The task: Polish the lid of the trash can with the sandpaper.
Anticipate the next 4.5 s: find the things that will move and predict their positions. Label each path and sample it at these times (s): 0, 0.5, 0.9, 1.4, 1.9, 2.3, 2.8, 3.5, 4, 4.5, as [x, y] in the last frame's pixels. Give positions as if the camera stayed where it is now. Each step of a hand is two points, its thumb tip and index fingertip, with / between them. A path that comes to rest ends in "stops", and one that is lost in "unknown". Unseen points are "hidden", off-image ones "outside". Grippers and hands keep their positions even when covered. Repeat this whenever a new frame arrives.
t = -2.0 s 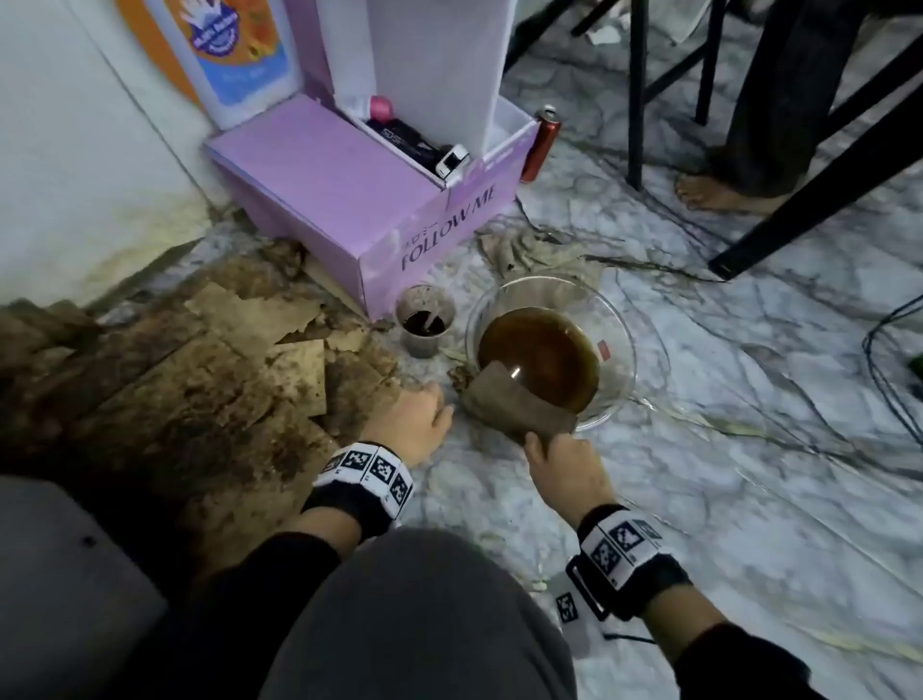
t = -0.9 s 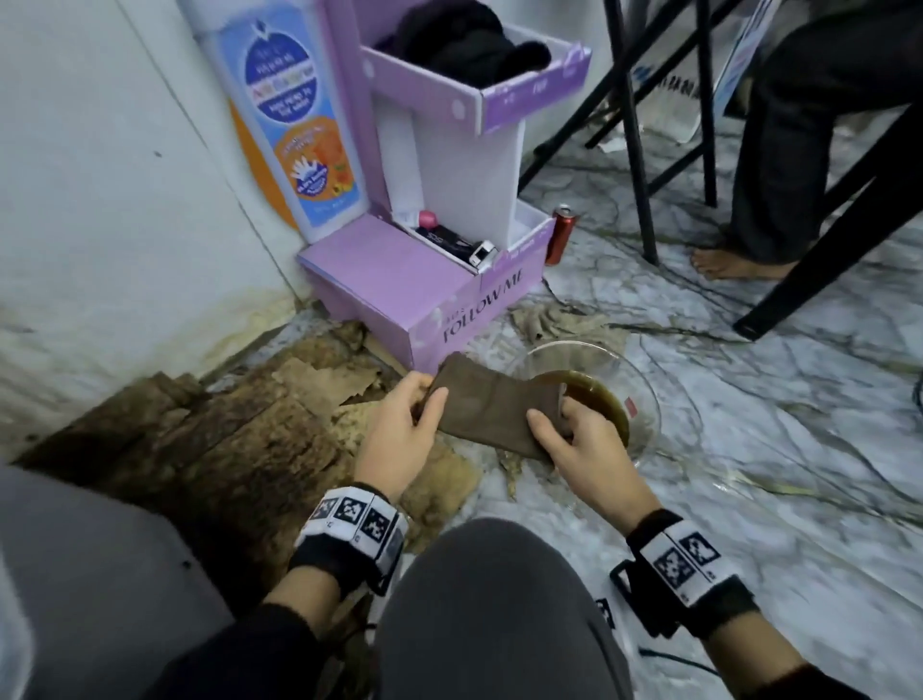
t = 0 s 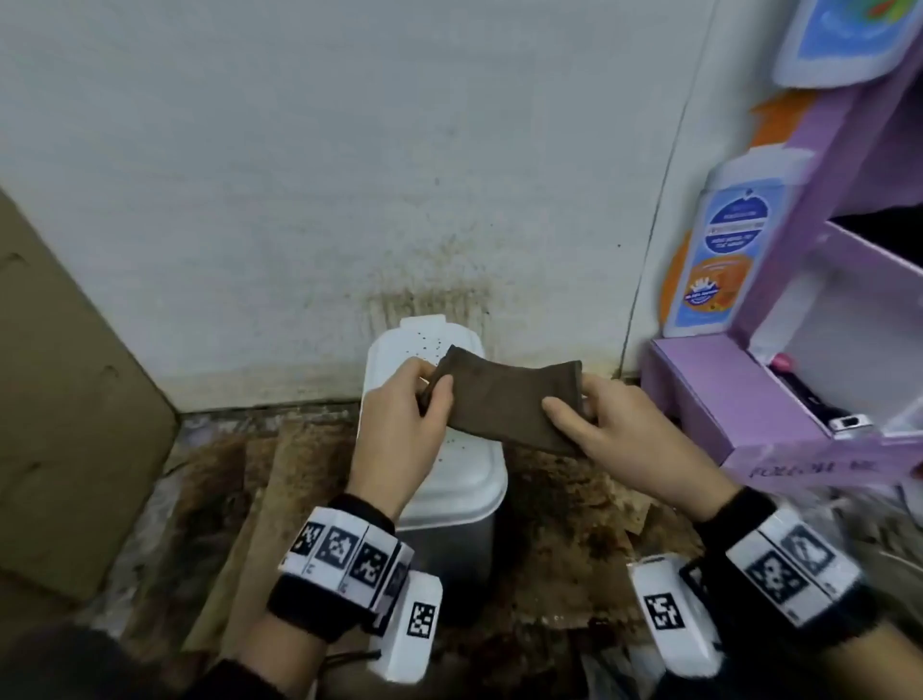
brown sandpaper sheet: [505, 401] [448, 439] [435, 438] [449, 421] [453, 398] [458, 431] [459, 389] [461, 398] [460, 399] [458, 417]
left hand: [447, 379]/[443, 397] [399, 415]/[391, 419] [421, 395]/[422, 388] [385, 432]/[371, 399] [423, 501]/[363, 394] stops
right hand: [545, 400]/[556, 413] [477, 451]/[500, 472] [434, 446]/[461, 419] [430, 451]/[448, 408] [438, 412]/[452, 367] [439, 466]/[458, 412] [442, 403]/[456, 359] [444, 411]/[455, 366] [445, 415]/[457, 368] [442, 434]/[453, 383]

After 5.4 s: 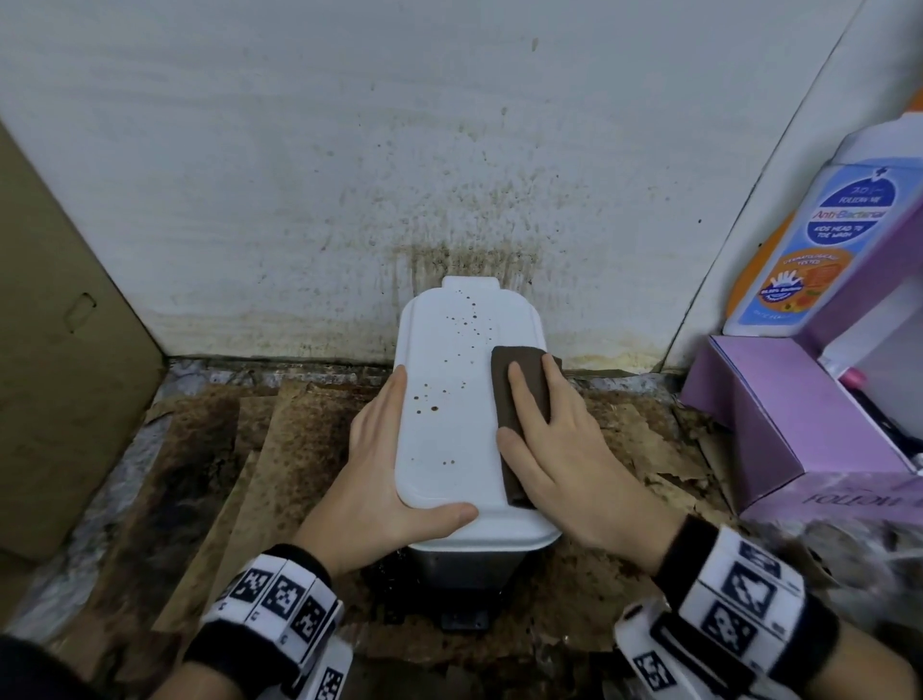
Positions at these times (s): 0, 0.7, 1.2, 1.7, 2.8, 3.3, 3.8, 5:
brown sandpaper sheet: [524, 404] [512, 321] [526, 430] [518, 354] [556, 400] [560, 468] [538, 339] [549, 381]
right hand: [504, 427]/[519, 361] [497, 341]/[511, 299] [503, 462]/[520, 389] [500, 372]/[513, 321] [556, 391]/[556, 354] [561, 460]/[564, 409] [536, 324]/[542, 299] [550, 362]/[560, 328]

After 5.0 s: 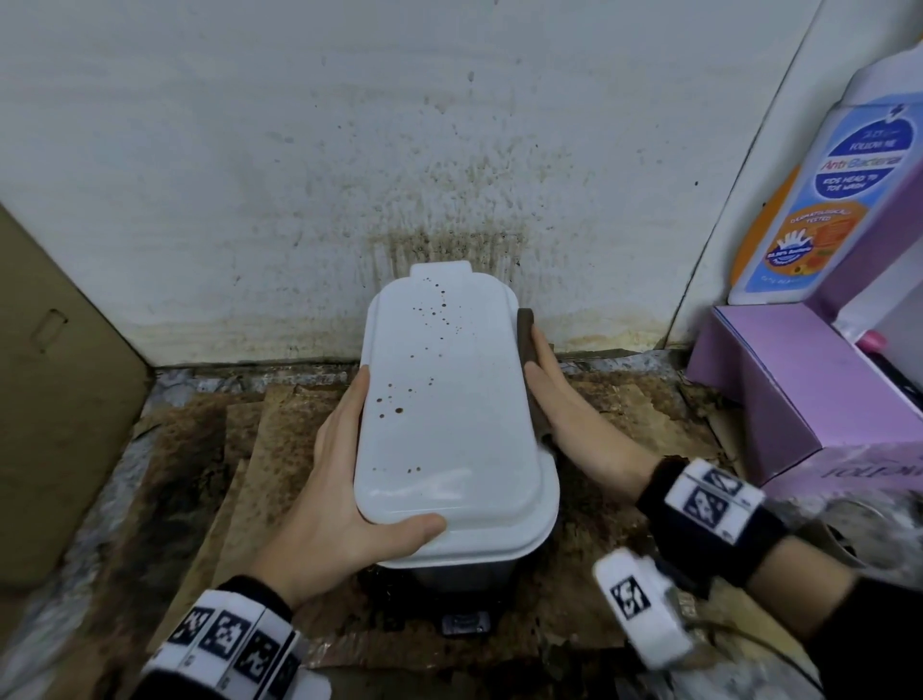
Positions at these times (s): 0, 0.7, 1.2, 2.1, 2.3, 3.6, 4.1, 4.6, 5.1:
brown sandpaper sheet: [531, 372] [508, 415] [491, 341] [506, 425] [500, 377] [496, 404] [497, 419] [433, 428] [408, 454]
left hand: [440, 522]/[372, 369] [443, 525]/[371, 370] [443, 522]/[366, 367] [443, 526]/[368, 371] [444, 526]/[367, 370] [444, 530]/[362, 368] [405, 581]/[352, 377] [409, 561]/[349, 381] [388, 489]/[344, 358]
right hand: [529, 352]/[541, 313] [501, 459]/[498, 387] [469, 356]/[481, 306] [489, 463]/[499, 381] [485, 384]/[496, 324] [479, 440]/[481, 368] [450, 447]/[468, 378] [330, 426]/[354, 370] [517, 410]/[513, 362]

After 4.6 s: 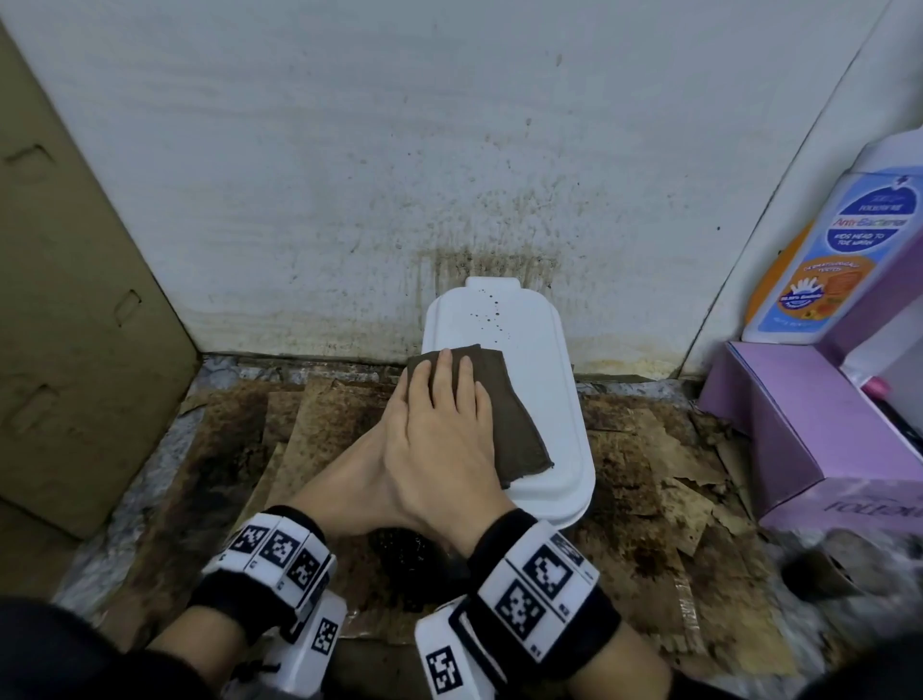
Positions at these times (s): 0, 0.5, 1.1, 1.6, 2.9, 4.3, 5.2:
brown sandpaper sheet: [487, 411] [474, 424] [486, 401] [481, 327] [476, 336] [470, 351] [477, 429]
left hand: [466, 516]/[417, 366] [463, 446]/[422, 344] [503, 404]/[488, 340] [498, 325]/[482, 281] [491, 337]/[476, 290] [493, 359]/[476, 303] [499, 441]/[477, 364]
right hand: [405, 399]/[422, 358] [562, 401]/[558, 363] [560, 406]/[564, 359] [557, 401]/[564, 351] [555, 403]/[566, 353] [559, 402]/[575, 361] [569, 399]/[573, 364]

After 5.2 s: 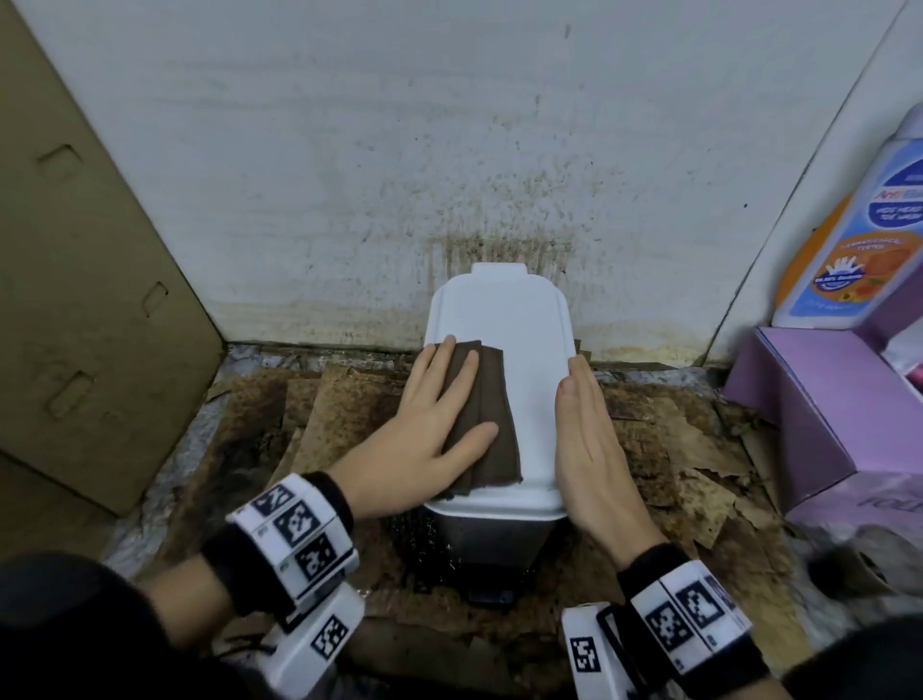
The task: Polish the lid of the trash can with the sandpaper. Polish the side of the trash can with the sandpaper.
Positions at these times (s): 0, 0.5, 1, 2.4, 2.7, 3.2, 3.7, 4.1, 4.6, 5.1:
brown sandpaper sheet: [473, 414] [475, 395] [477, 312] [530, 413] [545, 407] [528, 400] [561, 414] [563, 409] [531, 401] [462, 421]
small gray trash can with white lid: [498, 426] [498, 426] [498, 426] [498, 426] [498, 426] [498, 426] [498, 426] [498, 426] [452, 415] [421, 408]
left hand: [494, 427]/[475, 350] [494, 399]/[480, 334] [495, 315]/[480, 268] [557, 424]/[541, 358] [582, 401]/[563, 347] [479, 387]/[484, 360] [486, 402]/[475, 355] [483, 405]/[473, 356] [473, 389]/[478, 345] [439, 374]/[420, 327]
right hand: [565, 384]/[575, 350] [564, 388]/[576, 352] [566, 385]/[575, 351] [626, 375]/[573, 353] [621, 360]/[576, 345] [503, 408]/[518, 359] [577, 415]/[581, 364] [546, 406]/[582, 357] [544, 395]/[540, 356] [483, 412]/[480, 374]

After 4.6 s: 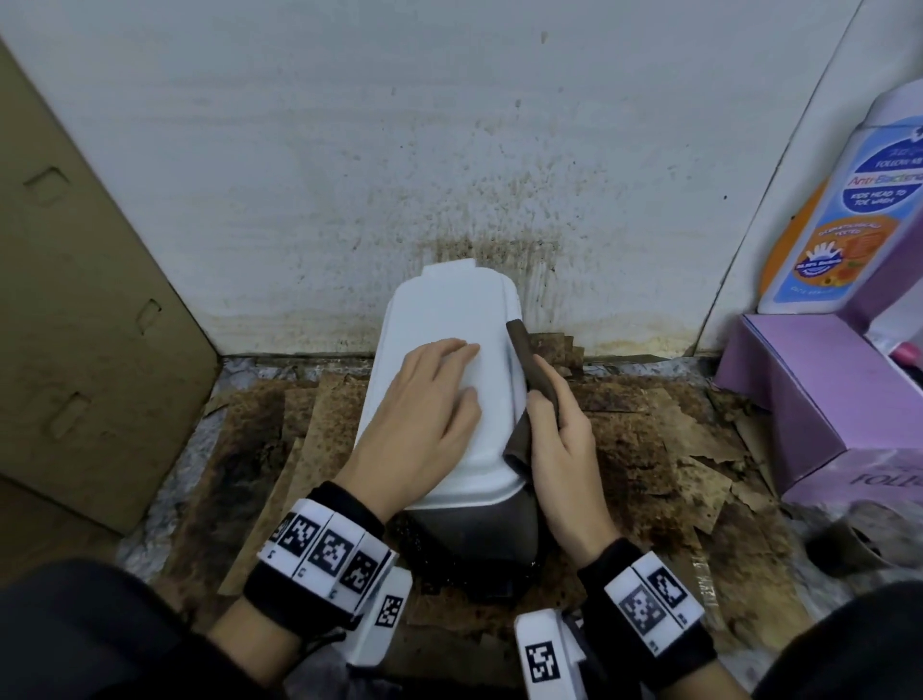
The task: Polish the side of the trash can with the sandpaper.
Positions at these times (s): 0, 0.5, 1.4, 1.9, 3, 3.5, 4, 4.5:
brown sandpaper sheet: [526, 397] [461, 420] [492, 473] [433, 429] [433, 432] [500, 472] [436, 419] [491, 473]
small gray trash can with white lid: [450, 416] [420, 410] [392, 411] stops
left hand: [470, 388]/[472, 345] [435, 375]/[414, 330] [392, 395]/[363, 336] [395, 393]/[365, 335] [391, 393]/[361, 335] [406, 392]/[375, 332] stops
right hand: [538, 391]/[532, 352] [480, 410]/[475, 373] [498, 478]/[503, 450] [444, 452]/[443, 408] [434, 451]/[442, 407] [500, 478]/[509, 450] [430, 436]/[434, 390] [491, 479]/[500, 449]

